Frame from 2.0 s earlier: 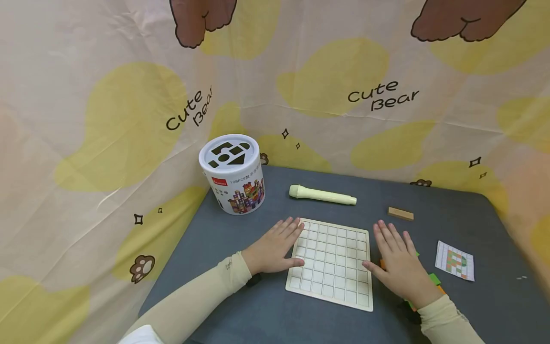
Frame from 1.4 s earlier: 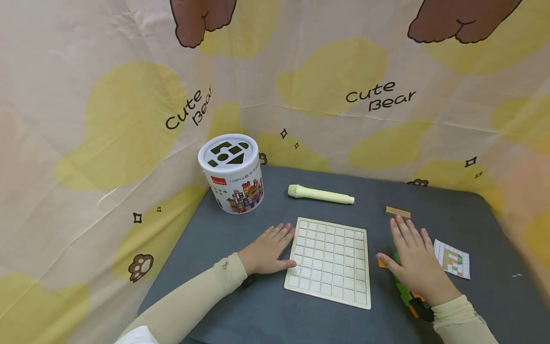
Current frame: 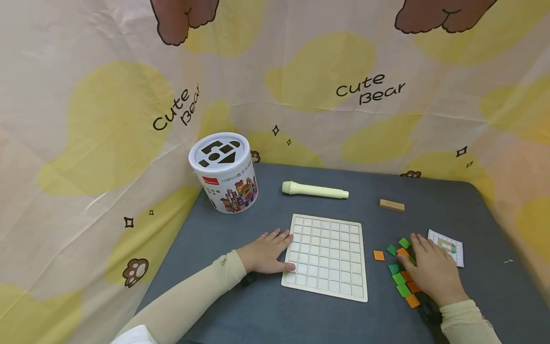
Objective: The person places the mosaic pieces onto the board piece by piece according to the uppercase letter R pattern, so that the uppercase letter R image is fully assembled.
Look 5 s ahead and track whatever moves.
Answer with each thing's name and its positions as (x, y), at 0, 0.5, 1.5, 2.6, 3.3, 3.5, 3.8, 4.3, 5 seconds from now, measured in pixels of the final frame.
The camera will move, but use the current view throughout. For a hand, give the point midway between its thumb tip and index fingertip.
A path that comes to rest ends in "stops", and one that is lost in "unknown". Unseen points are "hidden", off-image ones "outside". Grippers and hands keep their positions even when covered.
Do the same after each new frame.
orange square tile: (402, 252) (402, 252) (402, 251) (388, 237) (362, 232) (355, 231) (346, 231) (328, 231) (316, 230)
right hand: (403, 248) (404, 250) (403, 251) (387, 237) (360, 230) (353, 229) (343, 229) (324, 228) (313, 228)

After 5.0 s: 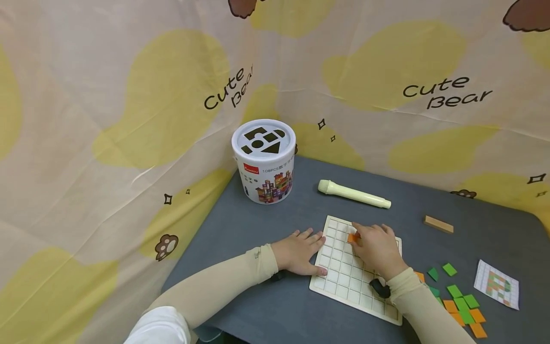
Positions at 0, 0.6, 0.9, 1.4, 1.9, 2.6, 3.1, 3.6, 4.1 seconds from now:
right hand: (350, 235) (349, 234) (354, 233) (366, 234) (397, 239) (439, 256) (439, 264) (440, 265) (451, 268)

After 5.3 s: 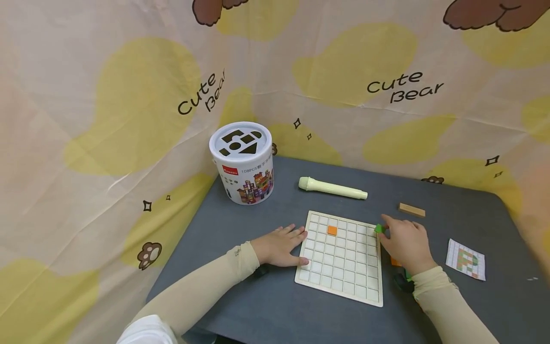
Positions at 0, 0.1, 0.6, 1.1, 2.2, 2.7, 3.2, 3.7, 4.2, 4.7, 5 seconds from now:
light green square tile: (379, 229) (373, 229) (352, 230) (343, 231) stops
dark green cut-corner tile: (409, 256) (409, 256) (409, 256) (409, 256) (409, 256) (409, 256) (409, 256) (409, 256) (409, 253) (397, 244) (375, 236)
right hand: (377, 228) (371, 227) (350, 228) (341, 229) (344, 229) (361, 231) (384, 239) (405, 248) (407, 250) (389, 239) (370, 231)

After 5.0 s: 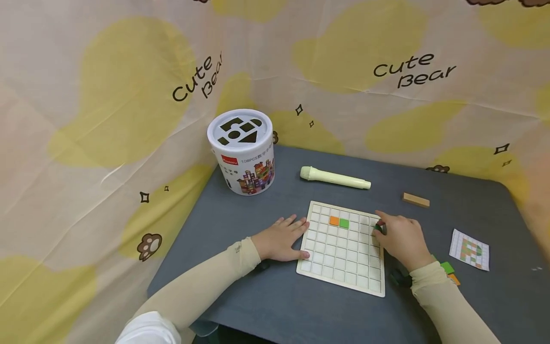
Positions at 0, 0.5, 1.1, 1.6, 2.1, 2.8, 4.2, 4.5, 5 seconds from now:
dark green cut-corner tile: (378, 227) (357, 225) stops
light green square tile: (432, 260) (432, 260) (432, 260) (432, 260) (432, 261) (433, 263) (361, 225) (341, 225) (335, 228)
right hand: (373, 223) (351, 221) (346, 221) (371, 224) (404, 242) (418, 255) (355, 221) (335, 222) (329, 225)

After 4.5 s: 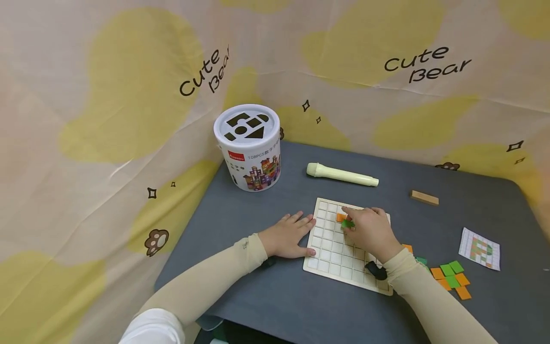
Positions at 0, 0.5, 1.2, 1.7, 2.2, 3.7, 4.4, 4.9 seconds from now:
orange square tile: (463, 292) (463, 292) (463, 292) hidden hidden (467, 289) (365, 242) (341, 236)
right hand: (341, 220) (335, 224) (359, 224) (404, 238) (436, 258) (466, 282) (362, 236) (335, 233)

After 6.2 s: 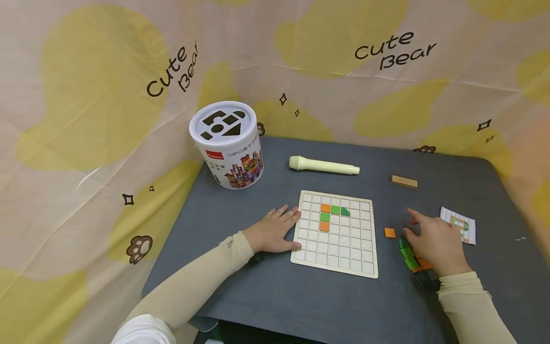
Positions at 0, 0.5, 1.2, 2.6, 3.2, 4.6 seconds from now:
light green square tile: (437, 244) (439, 242) (411, 232) (335, 228) stops
orange square tile: (389, 232) (389, 232) (389, 232) (389, 232) (389, 233) (344, 229)
right hand: (403, 223) (430, 236) (403, 224) (338, 223) (385, 228) (339, 227)

